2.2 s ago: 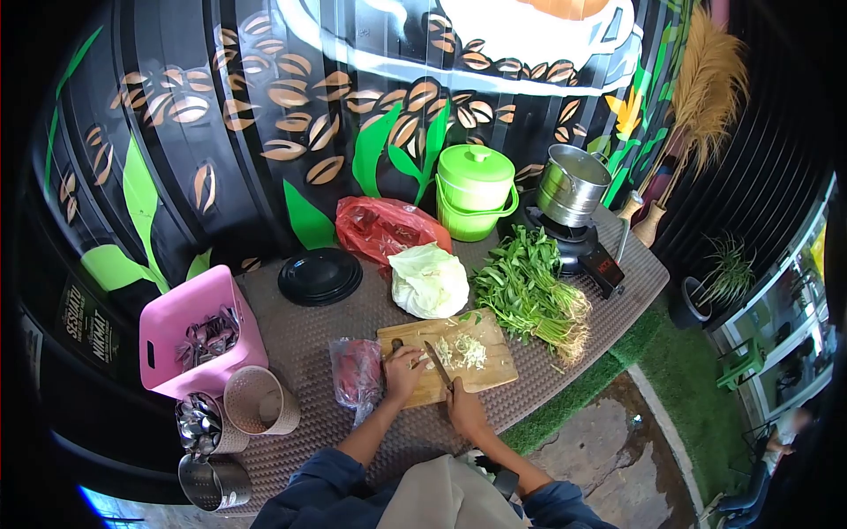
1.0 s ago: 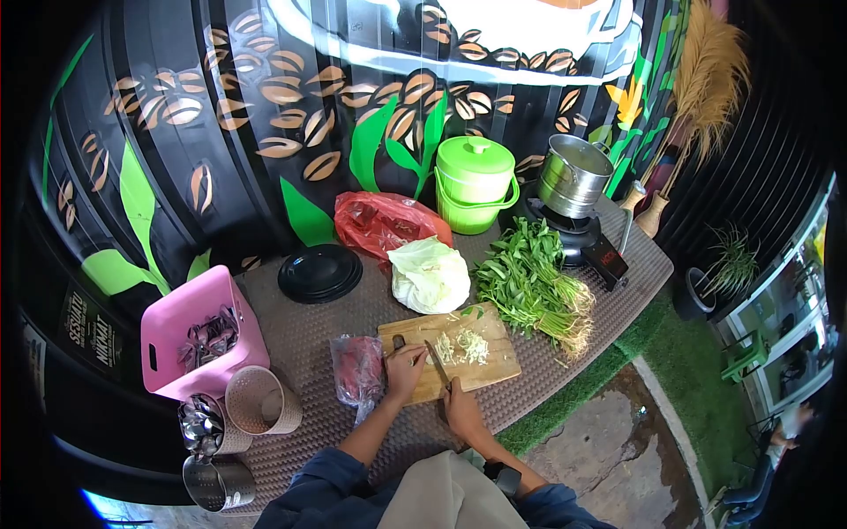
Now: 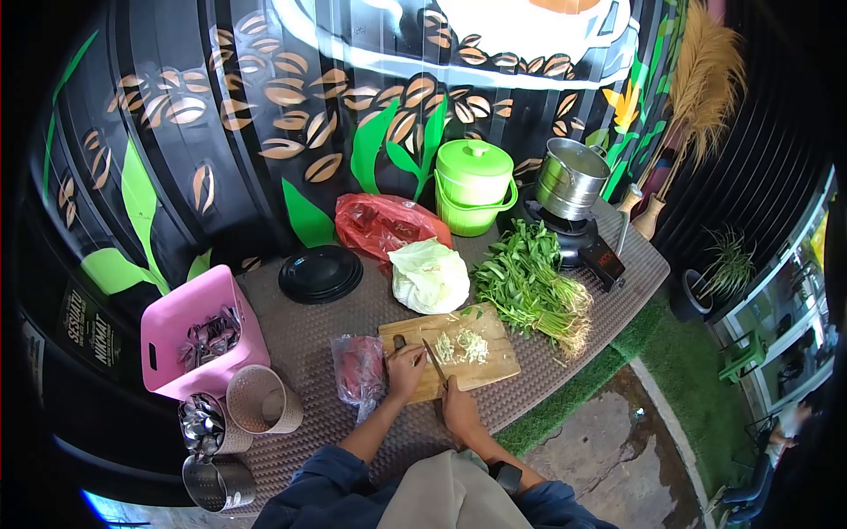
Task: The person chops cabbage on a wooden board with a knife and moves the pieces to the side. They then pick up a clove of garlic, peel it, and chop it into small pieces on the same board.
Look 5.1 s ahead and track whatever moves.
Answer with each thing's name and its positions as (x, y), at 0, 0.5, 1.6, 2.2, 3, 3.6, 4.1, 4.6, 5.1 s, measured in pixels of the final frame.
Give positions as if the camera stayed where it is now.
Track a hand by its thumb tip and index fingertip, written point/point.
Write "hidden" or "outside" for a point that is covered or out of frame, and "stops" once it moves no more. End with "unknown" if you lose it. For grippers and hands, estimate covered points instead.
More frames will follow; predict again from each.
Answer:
kitchen knife: (437, 365) (436, 364) (432, 361) (440, 363) (440, 367) (434, 367) (446, 353) (459, 354) (442, 368)
right hand: (443, 389)/(451, 387) (443, 388)/(451, 386) (446, 388)/(448, 383) (448, 387)/(455, 385) (448, 390)/(456, 389) (445, 393)/(450, 390) (449, 374)/(456, 372) (459, 379)/(466, 377) (444, 393)/(453, 391)

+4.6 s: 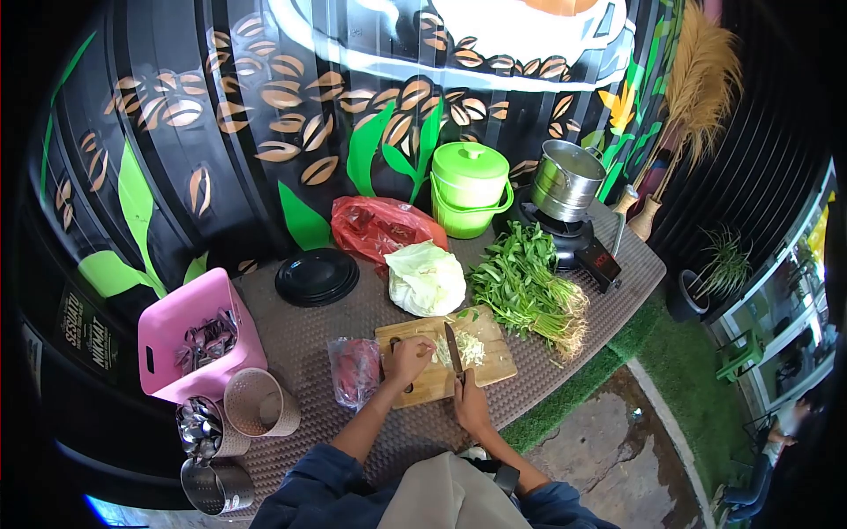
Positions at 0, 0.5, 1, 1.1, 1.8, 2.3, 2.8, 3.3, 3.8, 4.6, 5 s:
kitchen knife: (455, 356) (439, 370) (441, 372) (440, 371) (440, 372) (433, 368) stops
left hand: (434, 351)/(430, 346) (428, 359)/(426, 352) (431, 365)/(426, 357) stops
right hand: (456, 381)/(463, 379) (441, 395)/(450, 393) (447, 393)/(456, 393) (446, 393)/(455, 392) (446, 398)/(454, 394) stops

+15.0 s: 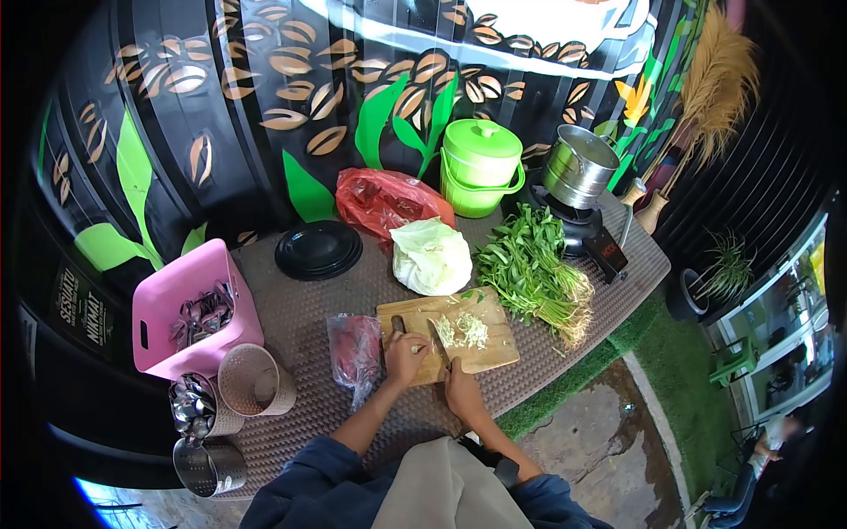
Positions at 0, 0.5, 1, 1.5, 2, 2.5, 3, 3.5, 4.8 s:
kitchen knife: (441, 346) (438, 354) (457, 336) (496, 339) (478, 339) (468, 356) (462, 342) (460, 340) (454, 347)
left hand: (429, 347)/(427, 345) (428, 346)/(426, 344) (425, 343)/(428, 339) (425, 337)/(458, 321) (437, 349)/(460, 332) (441, 346)/(444, 334) (447, 340)/(449, 327) (446, 343)/(446, 334) (441, 344)/(446, 339)
right hand: (446, 370)/(455, 369) (440, 379)/(448, 375) (460, 357)/(466, 355) (494, 364)/(502, 361) (486, 365)/(493, 358) (475, 380)/(483, 375) (463, 372)/(473, 368) (464, 372)/(472, 365) (457, 378)/(463, 372)

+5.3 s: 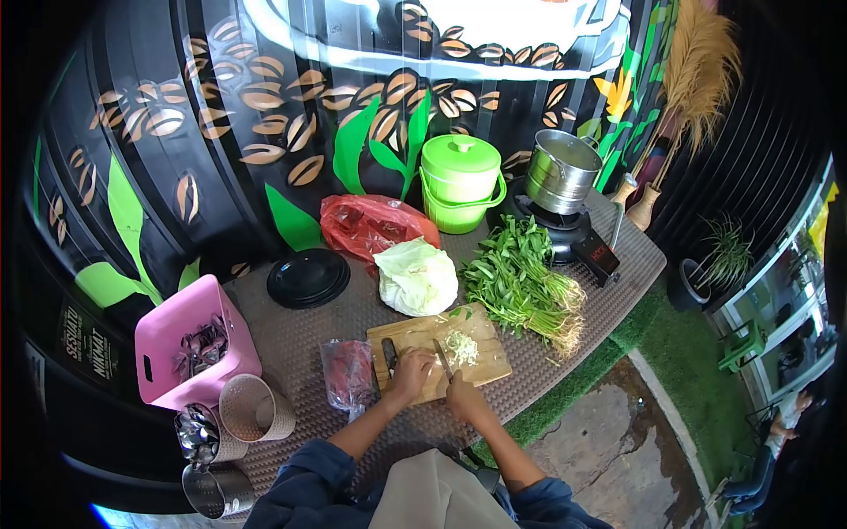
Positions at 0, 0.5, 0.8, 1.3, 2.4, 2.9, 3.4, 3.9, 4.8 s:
kitchen knife: (443, 362) (440, 351) (435, 354) (436, 361) (434, 362) (432, 362) (432, 353) (426, 353) (421, 367)
left hand: (433, 365)/(435, 361) (430, 364)/(432, 362) (431, 366)/(432, 361) (429, 364)/(430, 361) (426, 366)/(425, 361) (426, 369)/(426, 364) (422, 368)/(421, 363) stops
right hand: (451, 388)/(456, 381) (445, 376)/(451, 367) (441, 384)/(447, 378) (439, 391)/(450, 385) (441, 395)/(448, 384) (442, 389)/(447, 383) (439, 375)/(448, 368) (432, 374)/(441, 372) (428, 400)/(436, 389)

